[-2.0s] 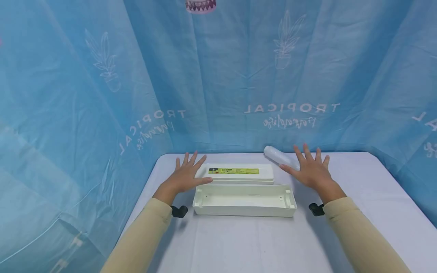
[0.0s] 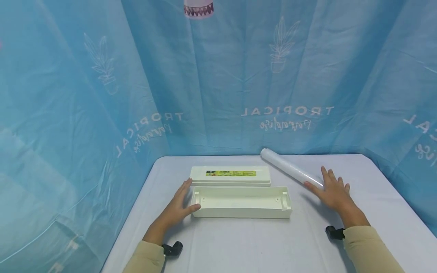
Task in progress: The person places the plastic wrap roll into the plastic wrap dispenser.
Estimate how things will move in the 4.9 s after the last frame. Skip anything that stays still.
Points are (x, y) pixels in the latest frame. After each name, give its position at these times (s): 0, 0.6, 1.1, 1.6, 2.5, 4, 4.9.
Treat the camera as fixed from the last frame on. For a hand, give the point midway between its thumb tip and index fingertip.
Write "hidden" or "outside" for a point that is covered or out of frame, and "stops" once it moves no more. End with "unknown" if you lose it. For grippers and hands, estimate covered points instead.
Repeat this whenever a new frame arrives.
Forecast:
plastic wrap roll: (294, 171) (294, 171) (294, 171) (294, 171) (294, 172) (291, 171) (283, 168)
left hand: (191, 191) (196, 195) stops
right hand: (309, 175) (314, 179) (315, 182) (314, 184) (313, 187) (314, 184) (309, 177)

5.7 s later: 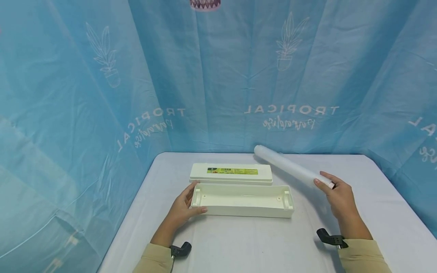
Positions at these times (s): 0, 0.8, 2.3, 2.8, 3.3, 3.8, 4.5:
plastic wrap roll: (292, 168) (291, 167) (288, 168) (287, 168) (285, 167) (284, 167) (283, 170)

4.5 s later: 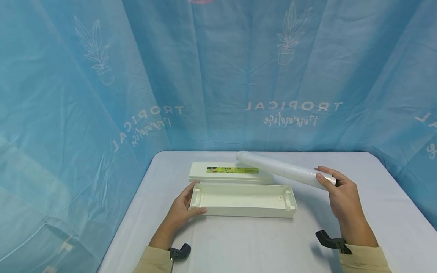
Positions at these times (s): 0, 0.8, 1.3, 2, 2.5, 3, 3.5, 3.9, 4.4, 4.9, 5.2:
plastic wrap roll: (285, 169) (284, 171) (279, 173) (272, 175) (269, 178) (264, 181) (260, 182) (254, 186) (249, 188) (246, 190) (245, 191)
right hand: (312, 168) (311, 170) (305, 170) (299, 171) (295, 172) (292, 173) (290, 173) (283, 175) (277, 177) (274, 178) (272, 179)

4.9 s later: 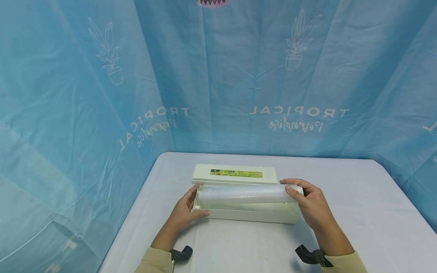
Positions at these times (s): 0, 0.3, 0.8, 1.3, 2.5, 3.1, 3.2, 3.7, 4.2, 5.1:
plastic wrap roll: (251, 194) (250, 195) (247, 196) (246, 197) (246, 197) (246, 197) (246, 198) (246, 198) (246, 199) (246, 202)
right hand: (279, 183) (277, 183) (275, 184) (274, 184) (273, 192) (274, 193) (274, 193) (273, 195) (272, 197) (271, 201)

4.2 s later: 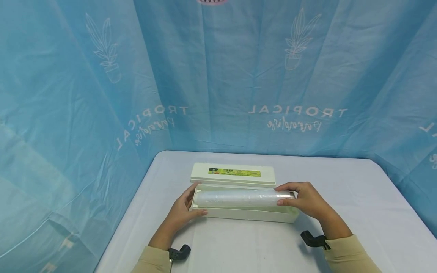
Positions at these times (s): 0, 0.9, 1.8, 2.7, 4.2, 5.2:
left hand: (198, 195) (199, 195) (198, 195) (199, 195) (199, 195) (191, 173)
right hand: (271, 196) (270, 200) (270, 202) (275, 197) (280, 200) (281, 199)

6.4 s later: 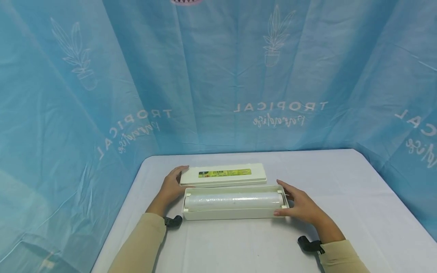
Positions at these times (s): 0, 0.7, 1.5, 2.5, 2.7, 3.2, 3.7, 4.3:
white dispenser lid with green label: (223, 175) (224, 173) (227, 169) (229, 176) (229, 177) (229, 178) (228, 183) (230, 187)
left hand: (188, 175) (188, 176) (187, 175) (186, 181) (185, 182) (184, 184) (183, 188) (183, 193)

